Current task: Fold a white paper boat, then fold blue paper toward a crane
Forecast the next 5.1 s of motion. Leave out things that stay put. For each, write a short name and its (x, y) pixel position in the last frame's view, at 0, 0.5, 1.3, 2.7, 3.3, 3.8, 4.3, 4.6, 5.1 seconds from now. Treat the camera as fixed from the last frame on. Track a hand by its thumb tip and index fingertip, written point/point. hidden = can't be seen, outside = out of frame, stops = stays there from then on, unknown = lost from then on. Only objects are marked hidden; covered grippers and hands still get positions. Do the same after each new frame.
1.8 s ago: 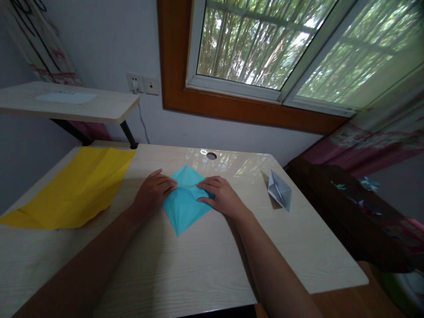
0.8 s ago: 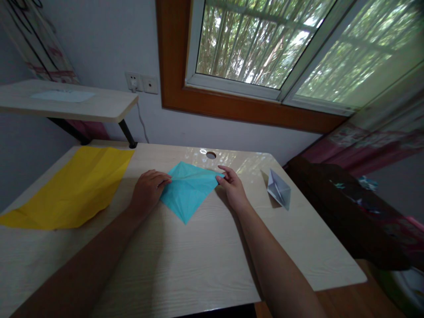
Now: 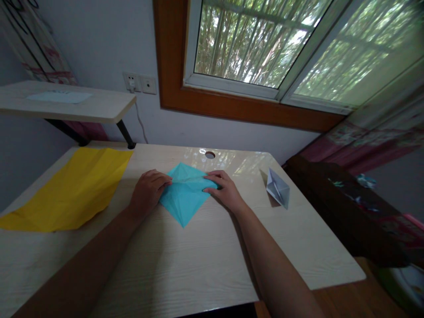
light blue origami paper: (185, 190) (185, 190) (187, 186) (196, 203) (190, 182) (191, 183) (192, 185) (191, 187) (191, 192)
left hand: (170, 183)/(172, 183) (170, 183)/(172, 183) (170, 182)/(170, 183) (178, 196)/(178, 173) (163, 174)/(159, 166) (165, 176)/(162, 169) (164, 176)/(163, 175) (168, 179)/(167, 179) (176, 195)/(176, 180)
right hand: (204, 190)/(204, 178) (208, 186)/(205, 184) (226, 170)/(223, 166) (212, 181)/(206, 178) (217, 184)/(217, 171) (222, 178)/(222, 170) (219, 182)/(218, 177) (210, 189)/(210, 176) (202, 199)/(199, 181)

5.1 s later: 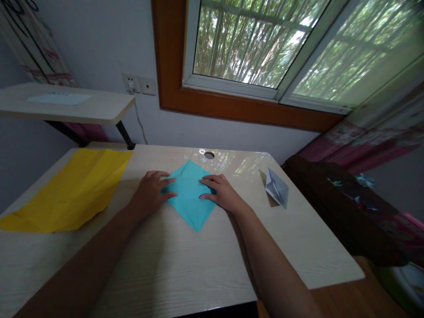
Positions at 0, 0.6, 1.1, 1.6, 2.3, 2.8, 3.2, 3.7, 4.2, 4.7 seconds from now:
left hand: (176, 195)/(176, 181) (176, 194)/(179, 188) (176, 192)/(179, 192) (177, 193)/(180, 193) (179, 194)/(181, 193) (177, 193)/(180, 192) (176, 191)/(178, 190) (164, 176)/(164, 176) (162, 174)/(160, 170) (158, 171)/(157, 171)
right hand: (201, 199)/(199, 182) (198, 197)/(195, 189) (195, 194)/(195, 193) (193, 192)/(194, 191) (190, 194)/(191, 192) (192, 193)/(193, 192) (194, 191)/(195, 191) (207, 183)/(207, 183) stops

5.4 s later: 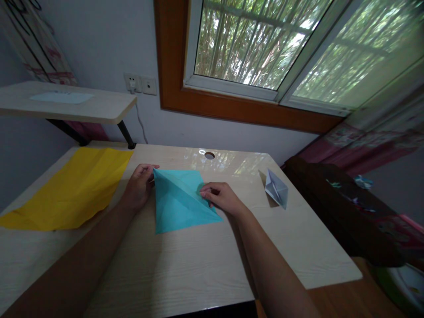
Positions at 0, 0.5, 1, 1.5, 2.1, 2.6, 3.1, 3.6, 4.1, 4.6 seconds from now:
light blue origami paper: (181, 199) (186, 215) (188, 204) (190, 176) (186, 180) (186, 177) (188, 178) (189, 185) (188, 184) (188, 188)
left hand: (153, 167)/(155, 169) (157, 170)/(157, 171) (158, 168)/(163, 165) (165, 176)/(160, 162) (160, 172)/(157, 165) (159, 172)/(155, 163) (160, 174)/(157, 165) (164, 176)/(160, 173) (168, 178)/(164, 176) (175, 188)/(174, 183)
right hand: (201, 193)/(201, 195) (207, 183)/(202, 175) (209, 185)/(208, 176) (217, 176)/(220, 168) (215, 178)/(217, 170) (215, 179)/(216, 171) (210, 184)/(211, 170) (209, 183)/(210, 176) (208, 184)/(206, 182) (207, 185)/(204, 185)

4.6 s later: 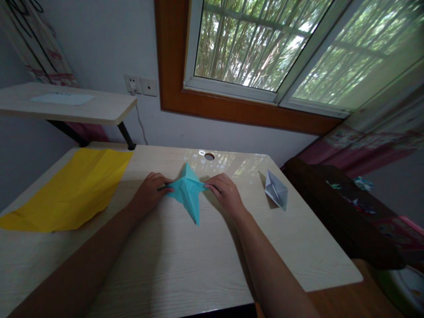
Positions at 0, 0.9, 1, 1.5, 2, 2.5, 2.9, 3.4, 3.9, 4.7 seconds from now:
light blue origami paper: (188, 189) (184, 196) (184, 196) (184, 202) (184, 203) (182, 202) (184, 203) (184, 196) (182, 210) (181, 190)
left hand: (175, 190)/(174, 184) (176, 190)/(177, 190) (176, 190)/(177, 190) (179, 193)/(181, 188) (181, 193)/(182, 192) (181, 197)/(183, 197) (182, 199)/(182, 195) (180, 195)/(181, 191) (183, 194)/(182, 189) (174, 182)/(172, 172)
right hand: (206, 186)/(204, 186) (194, 195)/(191, 183) (194, 194)/(192, 181) (192, 194)/(189, 192) (190, 196)/(188, 196) (190, 201)/(186, 199) (191, 198)/(189, 197) (191, 197)/(189, 194) (188, 200)/(189, 185) (202, 182)/(204, 176)

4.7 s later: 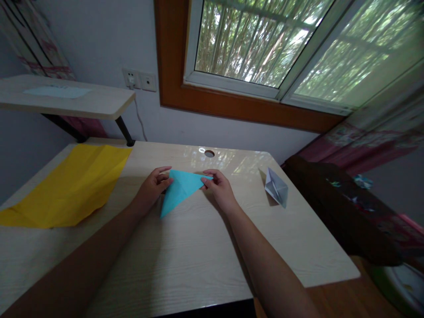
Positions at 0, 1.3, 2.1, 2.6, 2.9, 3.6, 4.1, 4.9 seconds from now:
light blue origami paper: (181, 187) (183, 181) (189, 186) (190, 182) (187, 182) (188, 180) (187, 183) (184, 192)
left hand: (174, 179)/(171, 169) (172, 179)/(170, 174) (172, 183)/(173, 177) unknown
right hand: (202, 179)/(204, 173) (207, 175)/(206, 166) (196, 188)/(194, 186) (212, 182)/(204, 179) (215, 172)/(217, 179) (211, 174)/(215, 170) (208, 179)/(209, 171) (199, 184)/(198, 183)

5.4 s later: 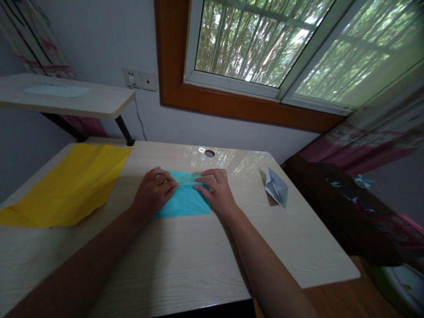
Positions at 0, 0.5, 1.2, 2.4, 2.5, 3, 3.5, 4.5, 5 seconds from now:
light blue origami paper: (184, 193) (184, 197) (184, 192) (188, 190) (190, 190) (199, 175) (192, 187) (182, 180) (182, 182)
left hand: (175, 187)/(178, 187) (179, 191)/(184, 192) (173, 185)/(176, 186) (173, 184)/(175, 183) (172, 183)/(173, 182) (162, 172)/(161, 173) (153, 166)/(158, 163) (159, 169)/(147, 152) (149, 164)/(144, 151)
right hand: (196, 187)/(195, 182) (188, 192)/(185, 192) (206, 183)/(202, 183) (209, 181)/(206, 182) (214, 178)/(211, 179) (226, 171)/(224, 173) (218, 174)/(215, 176) (211, 176)/(213, 163) (209, 183)/(211, 167)

